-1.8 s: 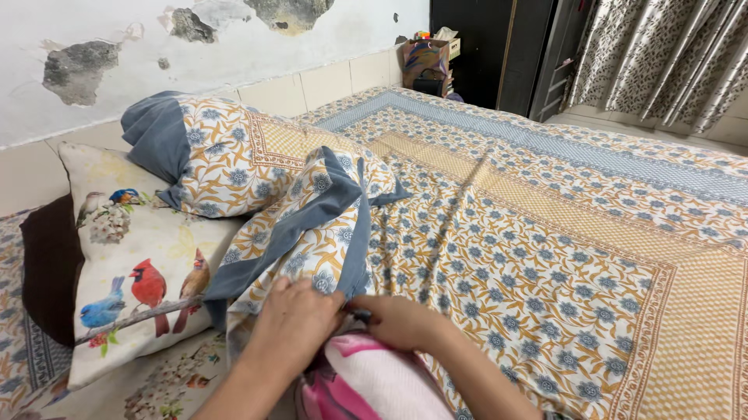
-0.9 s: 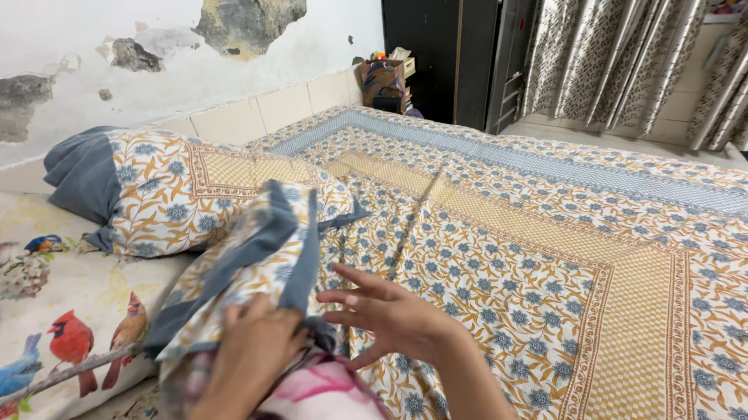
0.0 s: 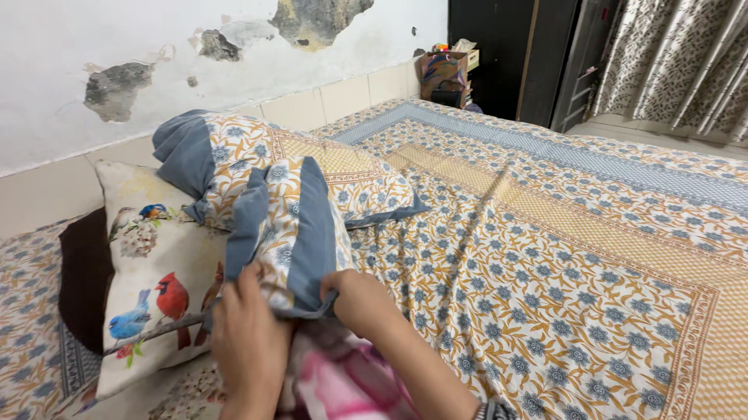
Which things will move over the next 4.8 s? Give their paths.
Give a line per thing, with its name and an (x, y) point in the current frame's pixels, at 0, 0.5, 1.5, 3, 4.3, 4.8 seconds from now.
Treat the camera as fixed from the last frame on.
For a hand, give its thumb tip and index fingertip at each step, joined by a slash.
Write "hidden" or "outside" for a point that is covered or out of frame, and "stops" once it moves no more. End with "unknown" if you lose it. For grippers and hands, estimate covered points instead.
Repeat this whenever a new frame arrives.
floral pillowcase with blue border: (286, 239) (347, 233) (401, 257) (461, 282) (430, 291) (421, 194)
pink and white striped pillow: (339, 379) (357, 359) (447, 359) (448, 401) outside (438, 336)
left hand: (284, 310)/(258, 267) (333, 276)/(331, 250) (436, 265)/(437, 256) (534, 367)/(532, 352) (376, 368)/(355, 368) (432, 201)/(386, 180)
right hand: (348, 301)/(326, 296) (415, 310)/(394, 285) (489, 331)/(479, 321) (598, 278)/(598, 271) (504, 348)/(493, 326) (552, 274)/(543, 248)

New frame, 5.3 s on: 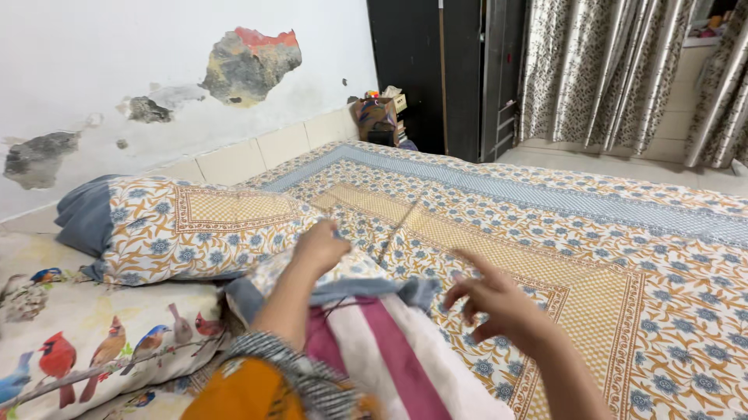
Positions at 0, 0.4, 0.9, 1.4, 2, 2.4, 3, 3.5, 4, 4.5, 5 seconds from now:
floral pillowcase with blue border: (327, 278) (312, 286) (318, 317) (315, 320) (323, 323) (337, 327) (336, 327) (327, 338) (319, 346) (309, 342) (317, 348)
pink and white striped pillow: (392, 356) (369, 369) (455, 410) outside outside outside outside outside outside outside outside
left hand: (346, 247)/(333, 228) (318, 349)/(309, 306) outside/(367, 402) (376, 415)/(369, 399) (432, 383)/(433, 381) outside/(396, 411) outside (280, 413)/(281, 407) outside (441, 354)/(417, 336) outside
right hand: (454, 281)/(454, 254) (369, 353)/(358, 348) (386, 370)/(392, 368) (395, 377)/(409, 347) (478, 337)/(497, 328) (412, 337)/(441, 307) (386, 401)/(374, 353) outside/(372, 389) outside/(393, 386) (437, 323)/(459, 302) (404, 364)/(418, 322)

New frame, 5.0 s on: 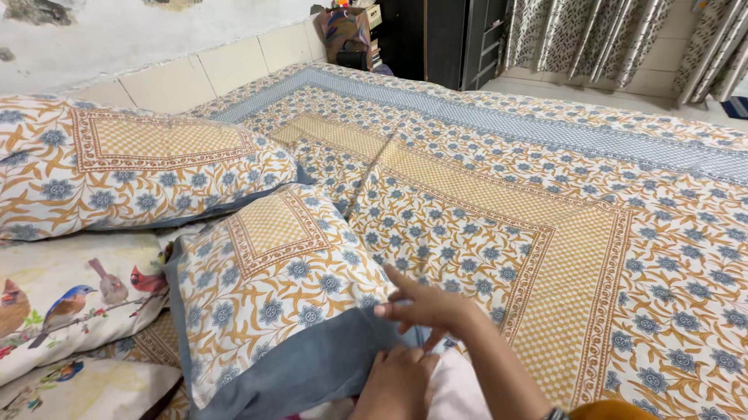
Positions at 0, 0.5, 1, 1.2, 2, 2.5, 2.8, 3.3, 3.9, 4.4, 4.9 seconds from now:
floral pillowcase with blue border: (280, 297) (285, 293) (286, 296) (285, 284) (179, 158) (312, 218) (303, 214) (303, 251) (289, 251) (289, 246) (309, 254)
pink and white striped pillow: (450, 391) (379, 413) (392, 404) (419, 378) (359, 252) (380, 323) (375, 324) (423, 350) (410, 346) (413, 341) (377, 355)
left hand: (427, 383)/(431, 370) (313, 376)/(315, 363) (230, 347)/(206, 335) (230, 343)/(249, 333) (381, 168)/(381, 166) (306, 277)/(302, 248) (285, 266)/(283, 267) (335, 351)/(327, 353) (332, 313)/(333, 305) (410, 260)/(407, 265) (414, 375)/(409, 342)
right hand: (380, 311)/(394, 264) (356, 341)/(389, 305) (317, 338)/(347, 278) (298, 366)/(314, 300) (426, 251)/(426, 214) (353, 297)/(364, 261) (353, 289)/(384, 266) (364, 321)/(377, 287) (388, 320)/(415, 280) (398, 286)/(435, 247) (481, 289)/(506, 291)

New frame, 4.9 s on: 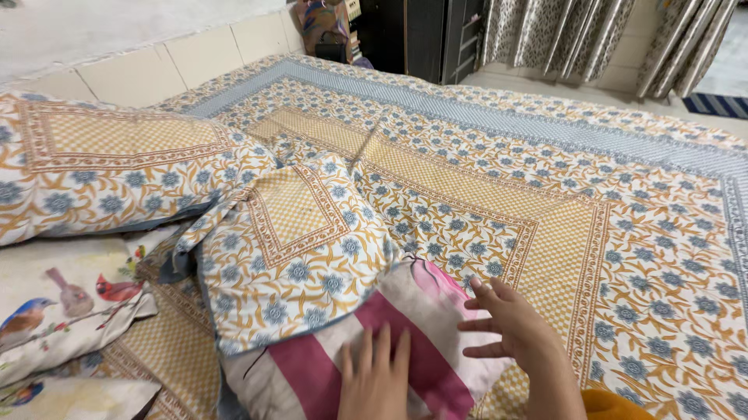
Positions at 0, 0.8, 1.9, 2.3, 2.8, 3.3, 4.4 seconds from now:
floral pillowcase with blue border: (292, 251) (279, 322) (293, 288) (285, 283) (312, 288) (301, 311) (310, 301)
pink and white striped pillow: (368, 350) outside hidden hidden hidden hidden hidden
left hand: (406, 368)/(401, 335) outside (310, 347)/(311, 342) (369, 270)/(354, 247) (402, 314)/(403, 316) (376, 350)/(375, 346) (381, 291)/(385, 287)
right hand: (471, 278)/(494, 278) (371, 216)/(310, 157) (355, 218)/(345, 218) (374, 218)/(370, 208) (412, 215)/(419, 198) (376, 243)/(403, 204) (400, 259)/(423, 215)

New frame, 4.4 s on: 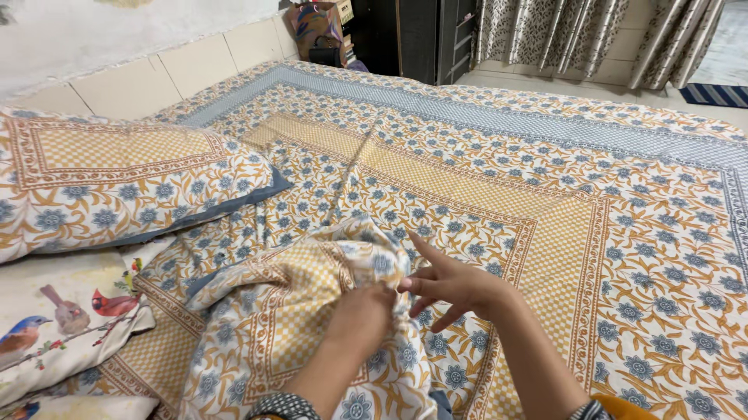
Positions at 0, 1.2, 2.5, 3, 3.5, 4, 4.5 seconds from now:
floral pillowcase with blue border: (310, 321) (323, 338) (326, 341) (344, 334) (325, 350) (319, 358) (297, 360)
left hand: (381, 310)/(385, 305) (296, 386)/(296, 374) (219, 355)/(220, 345) (231, 411)/(231, 399) (210, 365)/(213, 355) (209, 402)/(215, 399) outside
right hand: (398, 280)/(422, 233) (364, 316)/(397, 276) (251, 329)/(302, 282) (256, 349)/(311, 294) (231, 364)/(259, 283) (232, 337)/(286, 274) (274, 335)/(324, 297)

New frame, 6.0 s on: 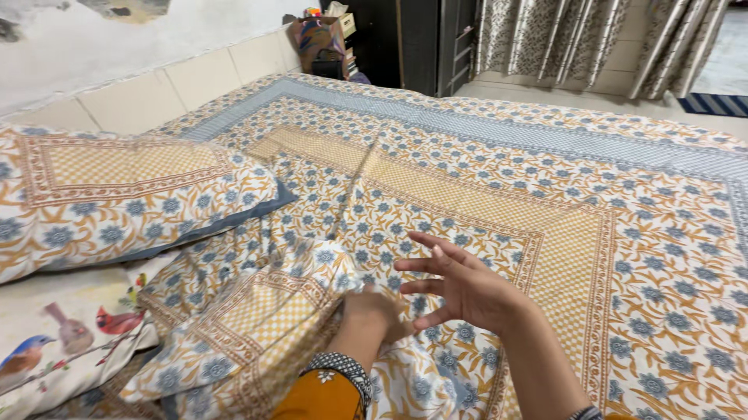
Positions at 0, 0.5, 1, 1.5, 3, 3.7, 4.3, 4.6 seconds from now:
floral pillowcase with blue border: (280, 338) (150, 369) (143, 405) (110, 418) outside outside outside outside
left hand: (413, 329)/(396, 306) (166, 376)/(138, 399) (87, 406)/outside outside outside outside outside (240, 388)/(242, 382)
right hand: (439, 249)/(411, 235) (212, 376)/(207, 312) (240, 370)/(222, 336) (219, 373)/(216, 354) (252, 375)/(247, 368) (274, 372)/(265, 358) (260, 376)/(261, 376) (224, 283)/(216, 276)

